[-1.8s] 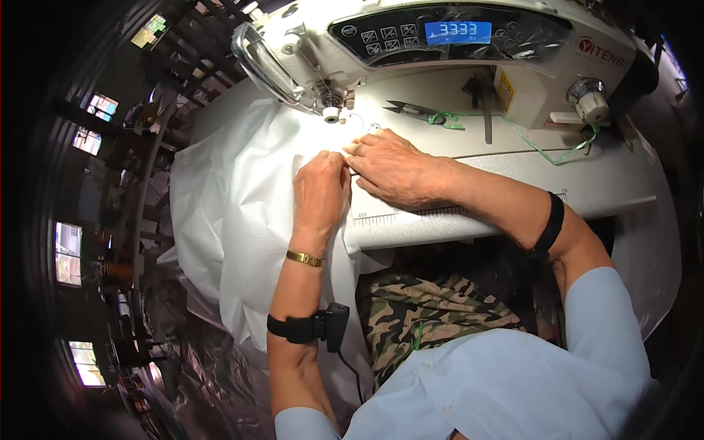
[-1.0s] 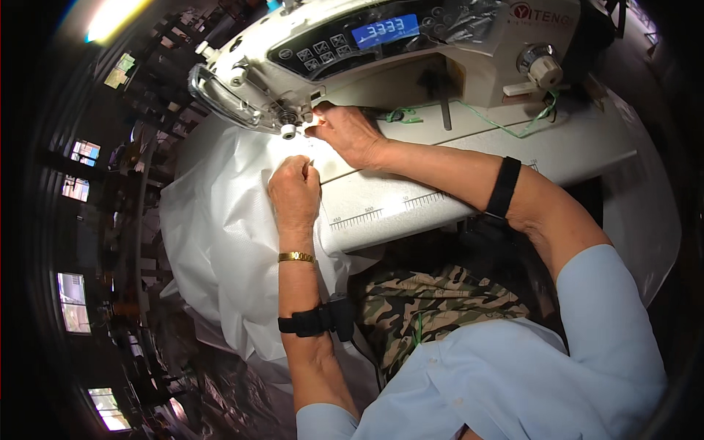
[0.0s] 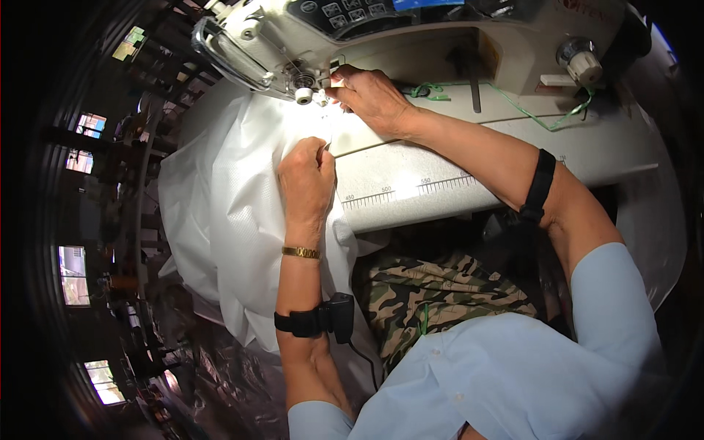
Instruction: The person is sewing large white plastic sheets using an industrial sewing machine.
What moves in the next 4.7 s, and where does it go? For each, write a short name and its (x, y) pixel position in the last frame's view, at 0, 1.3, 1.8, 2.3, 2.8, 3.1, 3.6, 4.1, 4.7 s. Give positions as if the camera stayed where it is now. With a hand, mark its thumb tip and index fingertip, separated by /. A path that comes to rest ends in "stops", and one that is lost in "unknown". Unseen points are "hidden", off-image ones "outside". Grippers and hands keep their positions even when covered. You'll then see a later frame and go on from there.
white woven plastic sack: (231, 198) (225, 226) (224, 232) (228, 231) (235, 262) (268, 246) (262, 270) (294, 363) outside
thread snips with green cord: (414, 91) (360, 131) (331, 131) (330, 129) (362, 121) (383, 116) stops
left hand: (324, 153)/(323, 149) (296, 146)/(294, 138) (296, 147)/(294, 139) (298, 142)/(296, 136) (314, 163)/(309, 161) (258, 314)/(235, 309) (299, 358)/(304, 352) outside outside
right hand: (330, 92)/(335, 88) (379, 131)/(383, 122) (343, 137)/(350, 124) (347, 132)/(354, 123) (329, 153)/(309, 136) (275, 168)/(273, 124) (323, 272)/(287, 244) (309, 265)/(282, 265) (305, 198)/(279, 178)

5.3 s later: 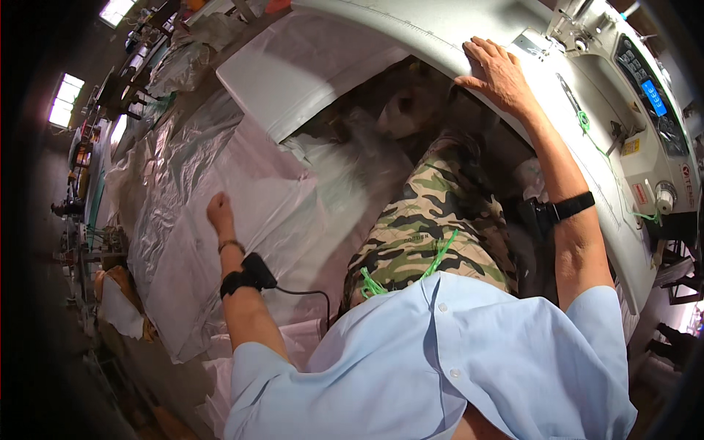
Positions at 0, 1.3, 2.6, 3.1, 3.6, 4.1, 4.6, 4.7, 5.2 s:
white woven plastic sack: (297, 71) (312, 44) (661, 246) (608, 277) (620, 299) (580, 245) (578, 241) (588, 246) (597, 249)
left hand: (224, 197)/(221, 194) (284, 113)/(282, 111) (389, 213)/(382, 209) (309, 179)/(309, 159) (519, 235)/(530, 222) (448, 207)/(451, 201) (467, 215)/(463, 206) (482, 226)/(480, 211) (497, 225)/(500, 216)
right hand: (457, 80)/(468, 44) (465, 101)/(478, 59) (432, 146)/(439, 128) (524, 166)/(533, 158) (454, 207)/(459, 209) (436, 236)/(445, 235) (520, 206)/(528, 197) (528, 211)/(530, 206) (550, 232)/(550, 233)

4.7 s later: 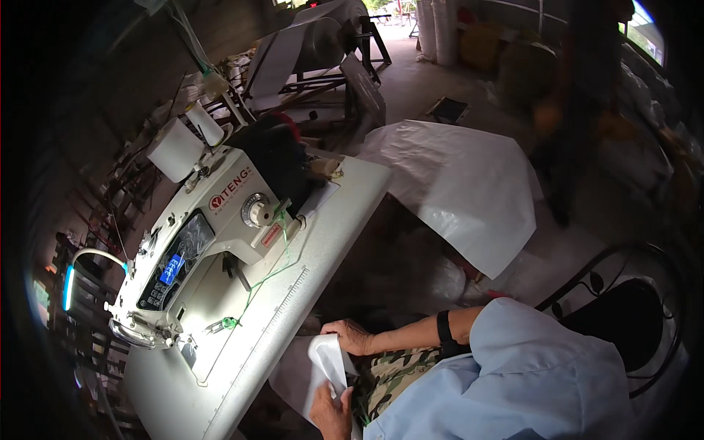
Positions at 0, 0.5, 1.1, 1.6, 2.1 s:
white woven plastic sack: (310, 374) (312, 365) (323, 382) (324, 375) (325, 368)
left hand: (346, 390)/(337, 387) (341, 384)/(332, 384) (366, 366)/(359, 365) (376, 365)/(360, 349) (366, 372)/(358, 349)
right hand: (327, 339)/(323, 336) (338, 319)/(340, 317) (381, 335)/(386, 330) (370, 333)/(373, 339) (374, 316)/(371, 327)

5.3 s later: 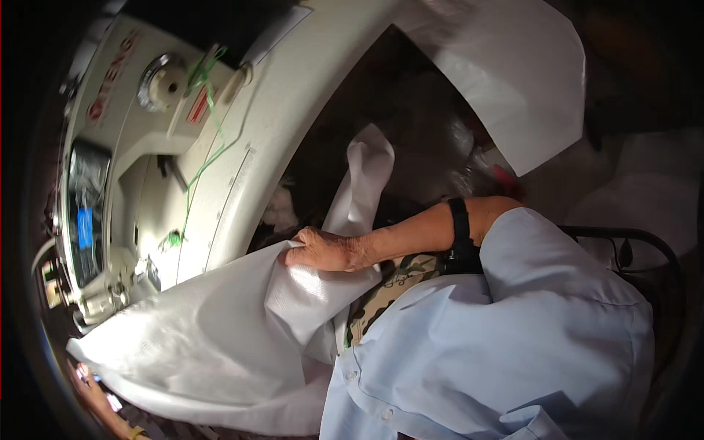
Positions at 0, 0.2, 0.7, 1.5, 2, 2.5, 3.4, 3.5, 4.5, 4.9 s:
white woven plastic sack: (236, 330) (260, 310) (277, 305) (270, 315) (227, 334) stops
clear plastic liner bag: hidden hidden hidden (405, 176) (406, 172) (435, 103) (263, 295) (272, 291) (283, 269) (208, 339)
right hand: (280, 267)/(289, 275) (289, 234)/(303, 243) (413, 161)/(418, 163) (430, 202)/(421, 192) (414, 164)/(415, 150) (419, 12)/outside (328, 161)/(295, 160) (322, 149)/(290, 151) (400, 41)/(350, 46) (226, 411)/(177, 394)

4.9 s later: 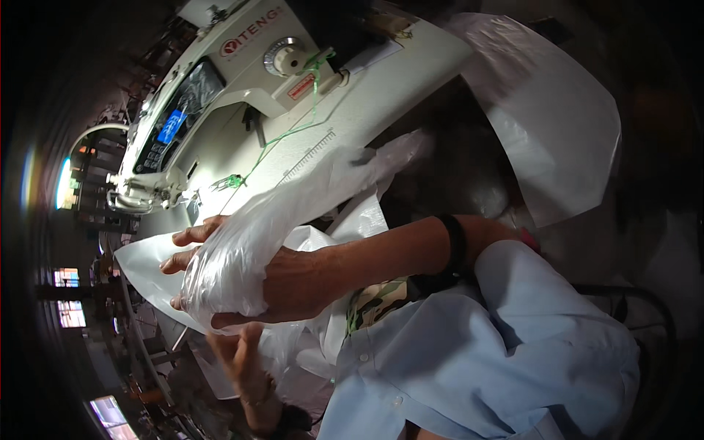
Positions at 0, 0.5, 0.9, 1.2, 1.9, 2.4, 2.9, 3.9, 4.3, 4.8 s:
clear plastic liner bag: (236, 258) (245, 261) (267, 365) (202, 309) (217, 310) (220, 303) (231, 311) (235, 326) (255, 316) (250, 309)
left hand: (239, 334)/(200, 299) (172, 410)/(176, 411) (279, 310)/(216, 281) (209, 313)/(214, 309) (200, 335)/(202, 331) (176, 333)/(178, 334) (163, 326)/(160, 325) (167, 333)/(155, 325) (174, 316)/(169, 310) (161, 309)/(152, 309)
right hand: (222, 319)/(185, 282) (375, 76)/(346, 79) (239, 177)/(228, 195) (222, 173)/(215, 180) (241, 267)/(245, 271) (261, 265)/(262, 275) (308, 250)/(305, 256) (227, 250)/(239, 255) (308, 260)/(306, 249) (320, 274)/(335, 280)

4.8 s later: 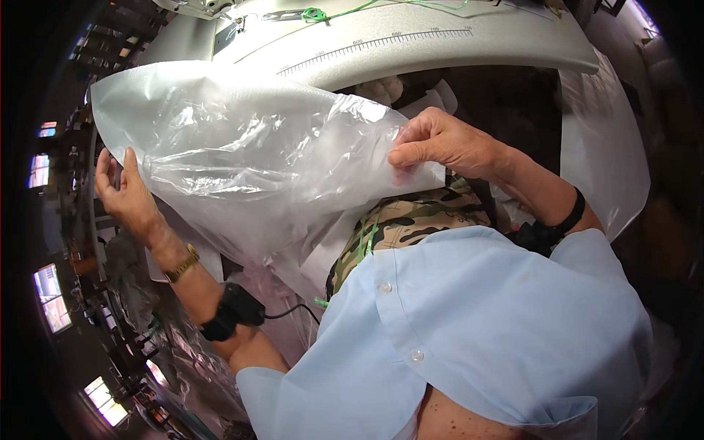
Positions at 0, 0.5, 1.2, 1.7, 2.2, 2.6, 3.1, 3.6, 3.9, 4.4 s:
white woven plastic sack: (264, 148) (264, 148) (264, 148) (264, 148) (264, 148) (207, 145) (246, 140) (316, 121) (330, 107) (325, 106)
clear plastic liner bag: (259, 176) (235, 186) (181, 206) (175, 231) (88, 350) (221, 196) (246, 184) (319, 183) (307, 177) (302, 158)
left hand: (124, 153)/(113, 152) (359, 187)/(346, 179) (44, 257)/(49, 254) unknown
right hand: (389, 162)/(396, 178) (344, 148)/(365, 177) (447, 187)/(464, 195) (338, 156)/(295, 57) (325, 322)/(339, 302) (265, 100)/(260, 71) (355, 176)/(347, 158) (364, 149)/(352, 95) (311, 59)/(313, 59) outside/(252, 5)

